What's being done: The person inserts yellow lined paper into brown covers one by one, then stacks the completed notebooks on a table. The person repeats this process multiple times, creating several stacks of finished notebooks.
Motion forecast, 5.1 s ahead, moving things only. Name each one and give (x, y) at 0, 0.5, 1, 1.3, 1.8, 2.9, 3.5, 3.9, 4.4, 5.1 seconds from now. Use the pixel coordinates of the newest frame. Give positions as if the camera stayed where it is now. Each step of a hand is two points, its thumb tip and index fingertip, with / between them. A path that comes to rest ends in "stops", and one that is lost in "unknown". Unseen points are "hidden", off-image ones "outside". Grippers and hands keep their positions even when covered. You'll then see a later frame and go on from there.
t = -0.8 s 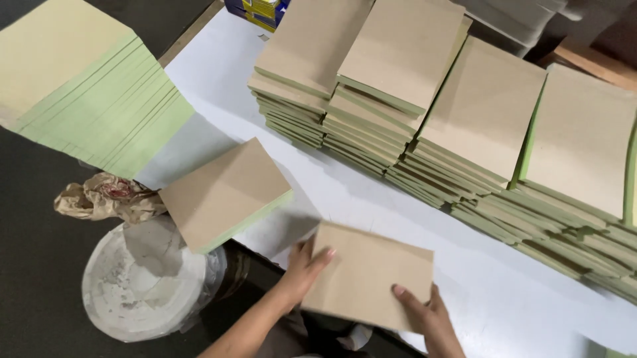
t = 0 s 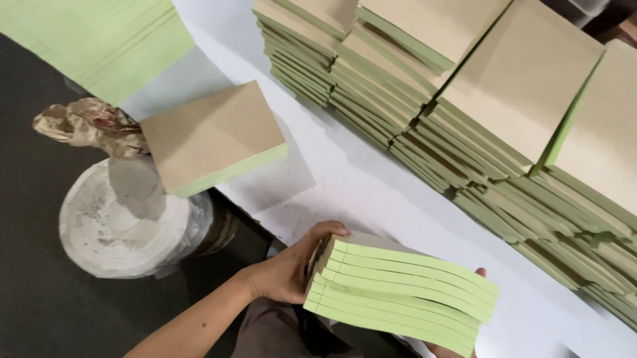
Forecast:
thick bundle of brown-covered notebooks: (398, 291) (397, 286) (261, 205) (14, 45) (71, 79) outside outside outside outside hidden
thinner bundle of brown-covered notebooks: (214, 139) (214, 139) (214, 139) (214, 139) (214, 139) (214, 139) (230, 188) (262, 189) (166, 77) (149, 67)
left hand: (328, 308)/(345, 224) (334, 303)/(343, 223) (235, 260)/(228, 187) (92, 130)/(58, 85) (105, 115)/(74, 112) (75, 101)/(89, 129) (175, 200)/(165, 183) (214, 221)/(200, 172) (98, 111)/(75, 98) (78, 90)/(67, 107)

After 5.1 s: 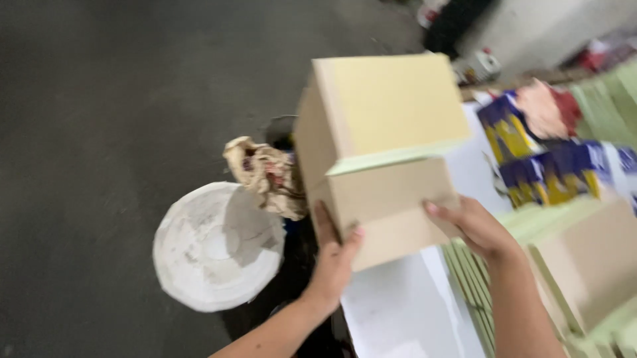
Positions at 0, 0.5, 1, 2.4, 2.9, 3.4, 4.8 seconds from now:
thinner bundle of brown-covered notebooks: (393, 211) (377, 151) (377, 151) (377, 151) (377, 151) hidden hidden
bundle of notebooks with yellow top cover: hidden outside outside outside (449, 223) (413, 157) (324, 146)
left hand: (362, 228)/(318, 205) outside outside outside (394, 212)/(354, 173) (374, 164)/(335, 143) (443, 187)/(450, 184)
right hand: (431, 211)/(425, 203) outside outside unknown

